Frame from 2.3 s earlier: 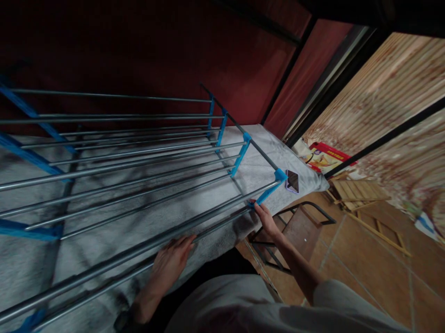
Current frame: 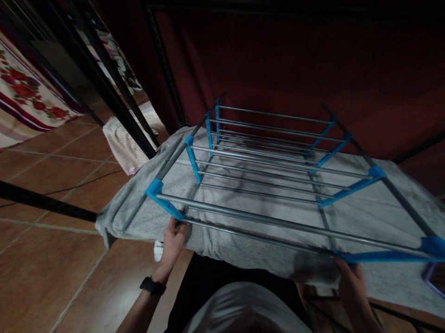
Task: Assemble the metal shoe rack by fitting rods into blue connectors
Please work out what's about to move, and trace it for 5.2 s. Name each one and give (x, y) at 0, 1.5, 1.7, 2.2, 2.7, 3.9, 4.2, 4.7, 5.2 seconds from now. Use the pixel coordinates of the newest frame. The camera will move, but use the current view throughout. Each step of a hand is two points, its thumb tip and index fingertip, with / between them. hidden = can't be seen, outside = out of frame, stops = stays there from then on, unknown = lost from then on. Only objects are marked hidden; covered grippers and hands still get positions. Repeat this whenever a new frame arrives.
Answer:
thin metal rod: hidden (261, 226) (272, 234) (273, 241) (272, 240) (266, 235) (268, 237) (267, 236) (261, 229)
right hand: (338, 258)/(340, 255) (256, 227)/(252, 224) (261, 232)/(258, 231) (260, 238)/(256, 233) (262, 240)/(258, 235) (259, 237)/(257, 235) (256, 235)/(257, 232) (274, 227)/(265, 234) (256, 245)/(250, 231)

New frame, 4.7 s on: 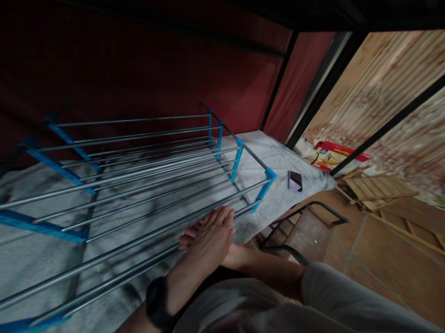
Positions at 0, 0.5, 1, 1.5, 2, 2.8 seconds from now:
thin metal rod: (188, 243) (185, 240) (186, 241) (182, 245) (182, 242) (178, 246)
left hand: (230, 229)/(236, 214) (257, 206)/(257, 206) (258, 205)/(257, 208) (256, 206)/(257, 207) (251, 207)/(255, 202) (251, 209)/(254, 204)
right hand: (193, 229)/(192, 241) (187, 258)/(178, 249) (278, 199)/(272, 196) (265, 183)/(258, 193) (266, 181)/(259, 194) (261, 185)/(256, 194)

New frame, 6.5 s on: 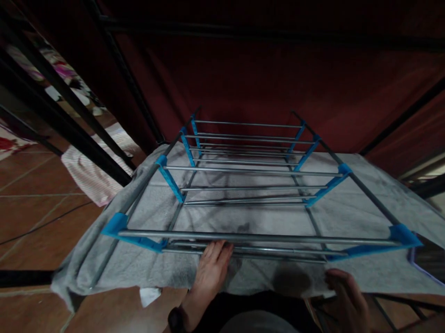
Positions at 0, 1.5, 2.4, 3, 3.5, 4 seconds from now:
left hand: (226, 254)/(232, 246) (188, 191)/(183, 190) (185, 183)/(183, 179) stops

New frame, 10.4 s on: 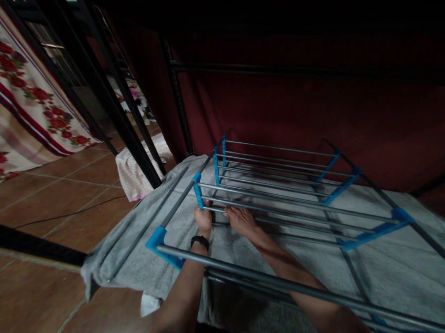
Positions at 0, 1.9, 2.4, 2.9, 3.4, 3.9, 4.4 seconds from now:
right hand: (226, 215)/(225, 214) (231, 217)/(232, 216) (240, 218)/(242, 218) (239, 218)/(242, 218) (243, 219)/(244, 217) (244, 219)/(246, 219) (244, 219)/(248, 220)

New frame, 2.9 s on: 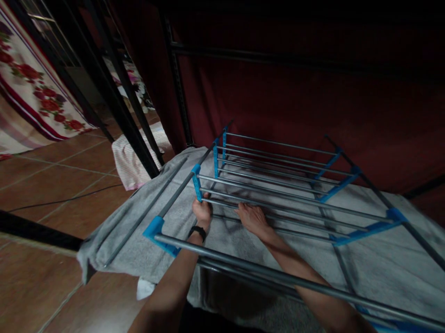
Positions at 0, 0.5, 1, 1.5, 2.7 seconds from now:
left hand: (206, 194)/(207, 202) (207, 194)/(207, 201) (207, 196)/(203, 196) (206, 199)/(204, 197) (199, 213)/(195, 203)

